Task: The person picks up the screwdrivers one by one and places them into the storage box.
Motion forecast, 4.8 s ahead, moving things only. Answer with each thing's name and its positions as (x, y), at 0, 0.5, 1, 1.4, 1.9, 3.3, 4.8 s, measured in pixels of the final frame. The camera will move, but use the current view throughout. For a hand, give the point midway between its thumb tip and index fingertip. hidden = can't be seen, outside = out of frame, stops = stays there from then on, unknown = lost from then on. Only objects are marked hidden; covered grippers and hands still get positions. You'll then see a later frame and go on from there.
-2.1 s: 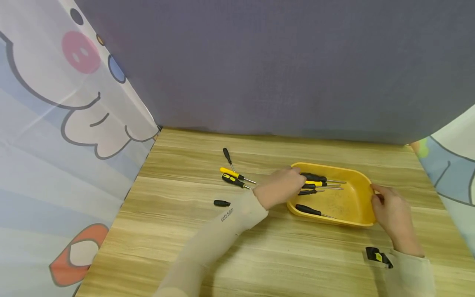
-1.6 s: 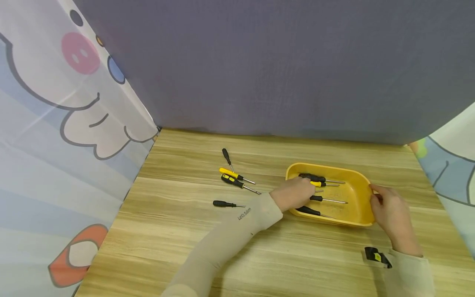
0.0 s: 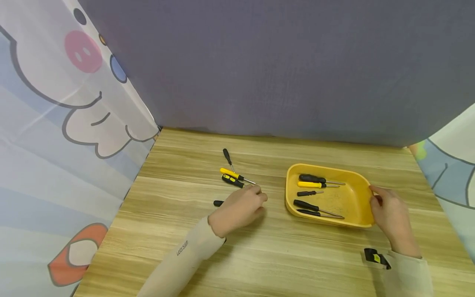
slim black screwdriver: (220, 203) (220, 203) (230, 204) (230, 204) (230, 204) (308, 187) (311, 197)
left hand: (263, 210) (238, 210) (225, 210) (222, 208) (221, 209) (301, 190) (294, 198)

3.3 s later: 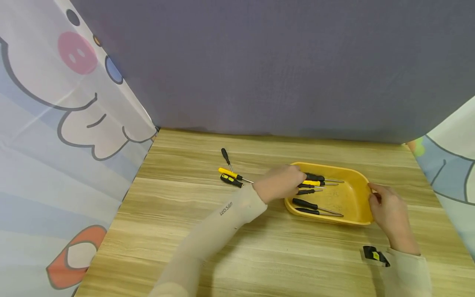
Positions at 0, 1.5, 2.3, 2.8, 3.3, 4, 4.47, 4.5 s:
slim black screwdriver: (306, 186) (310, 196) stops
left hand: (299, 189) (292, 197) (240, 191) (231, 184) stops

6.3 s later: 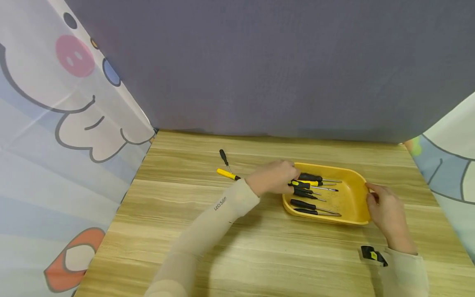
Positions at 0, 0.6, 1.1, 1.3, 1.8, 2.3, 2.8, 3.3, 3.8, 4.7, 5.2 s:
black screwdriver with yellow markings: (310, 186) (317, 202) stops
yellow-handled screwdriver: (233, 176) (233, 176) (233, 176) (233, 176) (233, 176) (233, 176) (234, 177) (234, 177) (235, 175) (275, 171) (310, 183)
left hand: (296, 188) (307, 204) (307, 202) (305, 199) (270, 197) (239, 185) (227, 178) (225, 178) (225, 177) (263, 175) (299, 185)

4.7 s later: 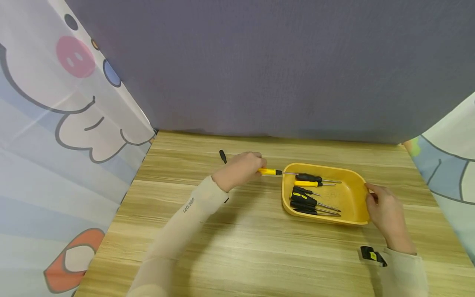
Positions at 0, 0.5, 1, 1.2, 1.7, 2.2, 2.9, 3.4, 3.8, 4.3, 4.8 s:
yellow-handled screwdriver: (275, 172) (310, 183) (315, 193) stops
small black screwdriver: (225, 160) (225, 160) (225, 160) (225, 160) (225, 160) (225, 160) (225, 160) (227, 161) (227, 160) (231, 159) (246, 165)
left hand: (262, 175) (299, 185) (306, 191) (307, 193) (304, 191) (272, 190) (230, 169) (225, 164) (222, 161) (225, 165) (240, 172)

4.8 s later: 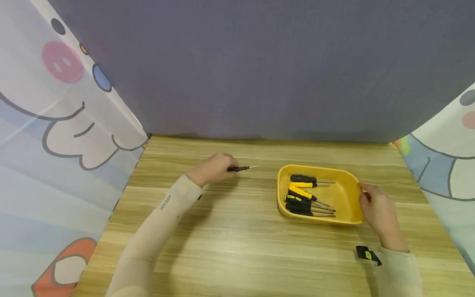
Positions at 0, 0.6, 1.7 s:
small black screwdriver: (240, 168) (278, 172) (315, 179)
left hand: (235, 175) (269, 178) (304, 187)

